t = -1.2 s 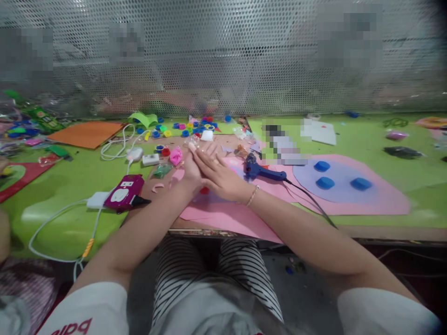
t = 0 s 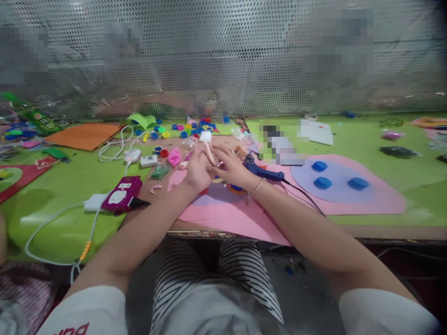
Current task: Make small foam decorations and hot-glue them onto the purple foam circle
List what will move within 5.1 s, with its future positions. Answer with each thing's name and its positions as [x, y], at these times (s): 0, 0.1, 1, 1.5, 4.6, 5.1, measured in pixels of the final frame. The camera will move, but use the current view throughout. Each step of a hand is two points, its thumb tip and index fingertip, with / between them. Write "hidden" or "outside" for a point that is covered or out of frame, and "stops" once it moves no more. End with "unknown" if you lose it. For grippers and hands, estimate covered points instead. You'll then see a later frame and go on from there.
pale peach foam clay strip: [210, 154] [210, 154] [214, 153] [217, 155] hidden [208, 164]
left hand: [196, 141]/[221, 141] [196, 141]/[221, 141] [211, 146]/[206, 147] [220, 153]/[215, 152] unknown
right hand: [209, 169]/[206, 152] [209, 167]/[206, 151] [217, 151]/[213, 148] [218, 153]/[217, 152] [192, 192]/[185, 163] [205, 168]/[202, 146]

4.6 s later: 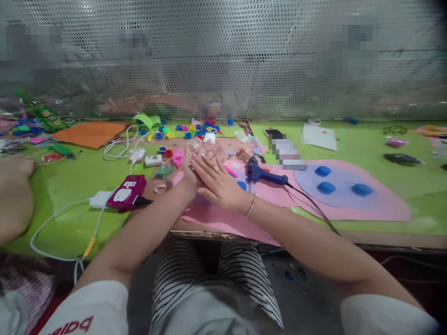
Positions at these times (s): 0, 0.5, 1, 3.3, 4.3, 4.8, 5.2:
right hand: [196, 192]/[190, 163] [210, 169]/[207, 147] [202, 182]/[197, 157] [202, 184]/[194, 164] [202, 184]/[194, 166] [206, 176]/[199, 154] [200, 192]/[189, 168]

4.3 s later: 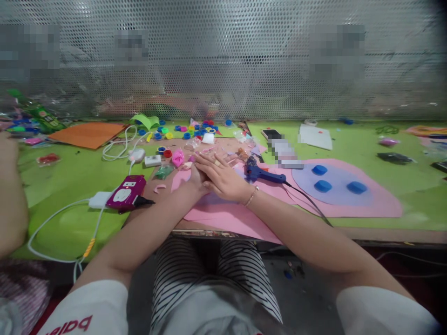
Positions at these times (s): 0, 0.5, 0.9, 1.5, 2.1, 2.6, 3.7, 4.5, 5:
pale peach foam clay strip: hidden hidden hidden hidden [220, 161] [232, 146] [215, 157] stops
right hand: [202, 184]/[193, 165] [206, 175]/[199, 154] [200, 191]/[188, 168] [206, 175]/[197, 153] [221, 152]/[213, 149] [227, 147]/[225, 141] [222, 152]/[217, 152] [222, 150]/[221, 153] [219, 155]/[222, 154]

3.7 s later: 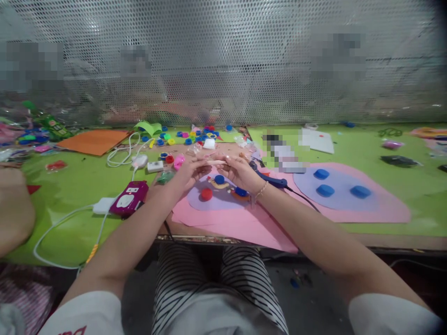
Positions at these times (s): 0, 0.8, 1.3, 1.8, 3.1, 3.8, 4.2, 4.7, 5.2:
left hand: [207, 162]/[207, 160] [208, 163]/[207, 161] [210, 165]/[208, 161] [209, 164]/[207, 161] [215, 167]/[215, 166] [215, 167]/[213, 165] [215, 168]/[213, 166] [216, 175]/[220, 176] [218, 176]/[222, 175]
right hand: [223, 157]/[218, 158] [223, 156]/[222, 158] [220, 161]/[223, 159] [225, 153]/[220, 159] [214, 170]/[210, 170] [214, 171]/[210, 170] [215, 174]/[213, 168] [216, 176]/[210, 166] [217, 178]/[212, 157]

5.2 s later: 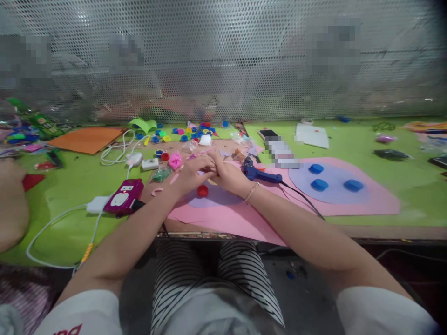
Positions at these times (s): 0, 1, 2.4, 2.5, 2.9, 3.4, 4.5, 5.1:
left hand: [213, 173]/[217, 172] [212, 165]/[211, 163] [204, 155]/[203, 159] [206, 156]/[204, 158] [208, 163]/[207, 163] [202, 155]/[202, 158] [209, 161]/[206, 163] [201, 154]/[199, 157]
right hand: [213, 174]/[207, 154] [209, 170]/[211, 167] [212, 165]/[212, 166] [211, 167]/[210, 164] [209, 169]/[212, 171] [210, 168]/[209, 166] [210, 169]/[205, 160] [214, 165]/[207, 160]

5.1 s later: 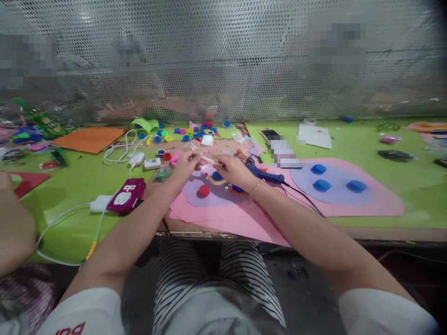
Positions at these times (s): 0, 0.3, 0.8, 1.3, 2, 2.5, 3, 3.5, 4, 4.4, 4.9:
pale peach foam clay strip: [208, 160] [214, 164] [213, 166] [213, 166] [213, 166] [213, 166] [213, 166] [215, 165] [216, 170] [218, 166] [204, 157]
small bright pink foam clay piece: hidden hidden hidden hidden [231, 163] [233, 151] [231, 148] [229, 145] [218, 150] [229, 144] hidden
left hand: [203, 154]/[201, 157] [195, 155]/[197, 154] [190, 172]/[195, 158] [189, 168]/[193, 164] [188, 152]/[193, 152] [191, 152]/[195, 153] [195, 155]/[197, 159] [210, 166]/[208, 160] [224, 173]/[221, 174] [219, 171]/[216, 172] [204, 154]/[198, 158]
right hand: [216, 165]/[209, 160] [223, 163]/[221, 165] [219, 166]/[218, 168] [218, 167]/[218, 169] [234, 160]/[229, 158] [234, 151]/[232, 146] [236, 146]/[229, 141] [226, 149]/[228, 141] [218, 153]/[219, 146] [227, 147]/[228, 139] [223, 161]/[217, 160]

